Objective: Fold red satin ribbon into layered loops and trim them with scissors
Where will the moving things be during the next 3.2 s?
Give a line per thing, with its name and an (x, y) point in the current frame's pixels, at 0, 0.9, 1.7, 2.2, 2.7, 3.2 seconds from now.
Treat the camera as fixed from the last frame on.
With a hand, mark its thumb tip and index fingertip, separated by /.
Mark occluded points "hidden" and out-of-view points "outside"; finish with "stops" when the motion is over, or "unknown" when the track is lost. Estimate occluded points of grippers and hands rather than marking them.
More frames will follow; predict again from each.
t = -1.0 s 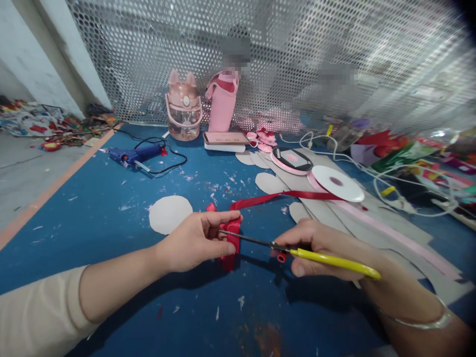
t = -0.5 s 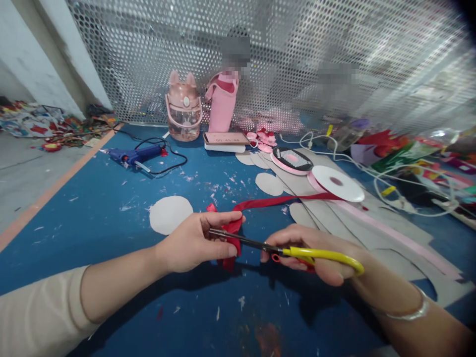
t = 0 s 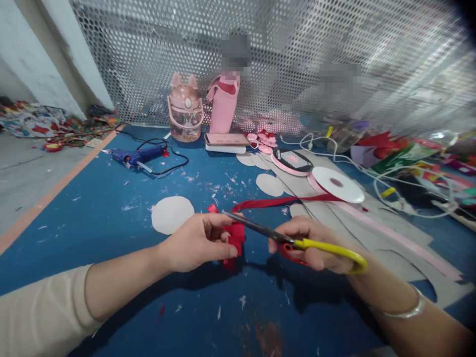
yellow and red handled scissors: (297, 243) (313, 228) (302, 242) (296, 250) (308, 246) (315, 228)
red satin ribbon: (251, 204) (252, 205) (253, 202) (253, 204) (253, 205) (258, 218)
left hand: (241, 255)/(246, 221) (232, 222)/(239, 219) (238, 241)/(240, 208) (239, 246)/(243, 211) (232, 248)/(242, 212) (235, 227)/(239, 220)
right hand: (318, 269)/(273, 255) (307, 244)/(283, 231) unknown

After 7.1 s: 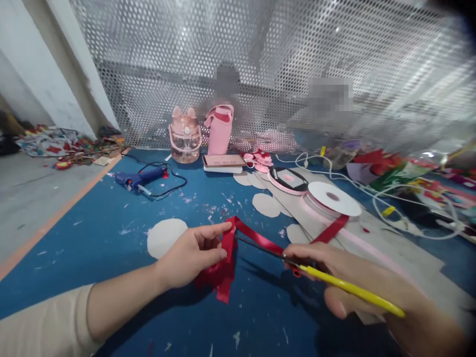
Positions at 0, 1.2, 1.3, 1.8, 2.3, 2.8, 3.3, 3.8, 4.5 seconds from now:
yellow and red handled scissors: hidden (294, 280) (294, 278) (302, 258) (310, 262) (305, 276) (306, 271) (309, 273) (293, 278)
left hand: (232, 255)/(233, 226) (231, 265)/(237, 233) (230, 265)/(237, 233) (220, 245)/(234, 237) (229, 248)/(234, 228) (231, 251)/(235, 229) (230, 250)/(234, 234) (231, 252)/(237, 233) (234, 265)/(239, 236)

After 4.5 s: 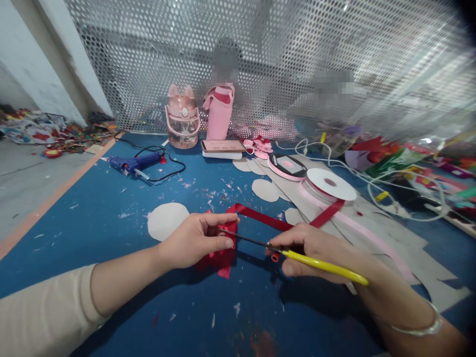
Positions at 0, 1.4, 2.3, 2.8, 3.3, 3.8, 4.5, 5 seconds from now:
yellow and red handled scissors: (292, 255) (310, 244) (299, 251) (292, 252) (293, 253) (287, 258) (286, 247) (291, 255)
left hand: (235, 244)/(239, 218) (231, 227)/(236, 222) (234, 241)/(239, 215) (234, 244)/(238, 216) (234, 246)/(239, 218) (234, 250)/(241, 221) (228, 233)/(237, 232) (235, 231)/(230, 249)
right hand: (281, 275)/(277, 266) (299, 261)/(283, 246) (306, 278)/(289, 262) (290, 279)/(288, 264) (293, 282)/(280, 265) (312, 302)/(266, 260) (269, 265)/(269, 259) (308, 266)/(268, 264)

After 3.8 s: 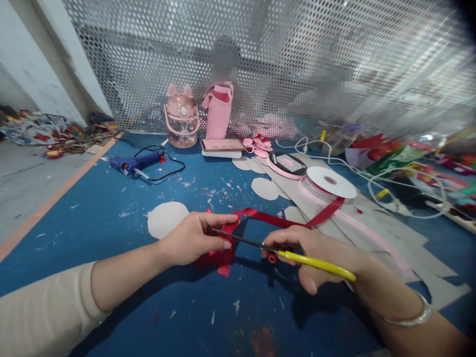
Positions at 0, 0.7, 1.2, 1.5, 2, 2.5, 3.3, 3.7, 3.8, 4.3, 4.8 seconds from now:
yellow and red handled scissors: (286, 255) (285, 245) (289, 252) (285, 244) (306, 202) (299, 235) (243, 236) (249, 233) (250, 229) (253, 234) (250, 221)
red satin ribbon: (255, 214) (256, 212) (257, 211) (258, 211) (260, 213) (238, 200) (225, 224) (233, 221) (233, 216) (238, 219) (232, 206)
left hand: (233, 247)/(241, 219) (227, 231)/(236, 230) (234, 229)/(229, 247) (234, 235)/(235, 237) (226, 233)/(230, 209) (181, 204)/(182, 189) (215, 237)/(231, 234) (211, 222)/(225, 212) (212, 216)/(223, 211) (221, 230)/(225, 205) (227, 246)/(236, 223)
right hand: (310, 298)/(265, 258) (268, 263)/(269, 256) (306, 262)/(267, 261) (283, 243)/(268, 253) (285, 190)/(277, 191) (278, 218)/(269, 211) (222, 218)/(225, 225) (227, 230)/(232, 222) (227, 231)/(233, 223) (228, 228)/(233, 226) (227, 211)/(235, 210)

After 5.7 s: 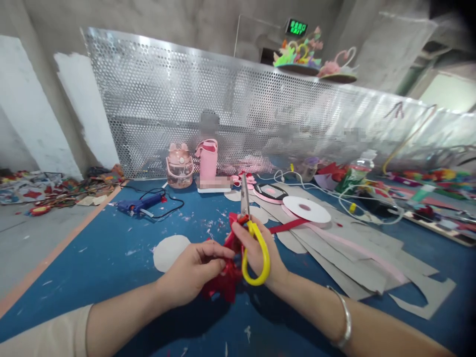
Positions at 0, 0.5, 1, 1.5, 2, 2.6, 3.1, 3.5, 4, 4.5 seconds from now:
yellow and red handled scissors: (250, 236) (297, 231) (286, 245) (274, 260) (274, 261) (287, 237) (284, 238) (287, 244) (284, 253) (277, 257)
left hand: (232, 266)/(236, 258) (223, 254)/(226, 234) (225, 258)/(227, 236) (228, 263)/(228, 241) (228, 264)/(226, 240) (221, 260)/(220, 236) (226, 253)/(226, 240) (224, 253)/(223, 233) (226, 261)/(228, 237) (228, 266)/(230, 240)
right hand: (232, 221)/(236, 225) (287, 247)/(266, 233) unknown

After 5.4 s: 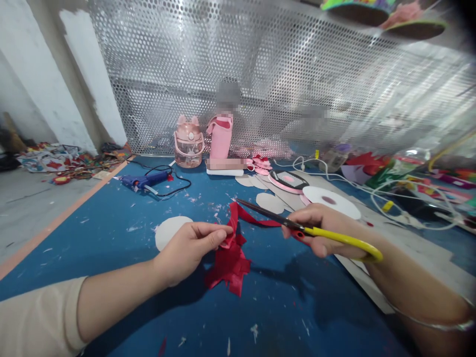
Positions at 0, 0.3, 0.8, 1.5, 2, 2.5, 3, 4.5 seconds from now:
yellow and red handled scissors: (312, 231) (309, 231) (309, 240) (303, 247) (294, 253) (296, 253) (307, 237) (304, 249)
red satin ribbon: (239, 211) (240, 209) (237, 212) (239, 214) (240, 215) (240, 214) (237, 215) (241, 222)
left hand: (228, 234)/(234, 232) (231, 250)/(238, 236) (235, 243)/(233, 217) (238, 249)/(237, 220) (239, 254)/(240, 225) (238, 256)/(240, 226) (232, 236)/(237, 232) (235, 247)/(233, 216)
right hand: (323, 254)/(289, 241) (311, 253)/(288, 241) (337, 273)/(293, 251) (333, 286)/(285, 257) (306, 288)/(278, 262) (304, 288)/(287, 264) (322, 264)/(285, 248) (317, 282)/(288, 260)

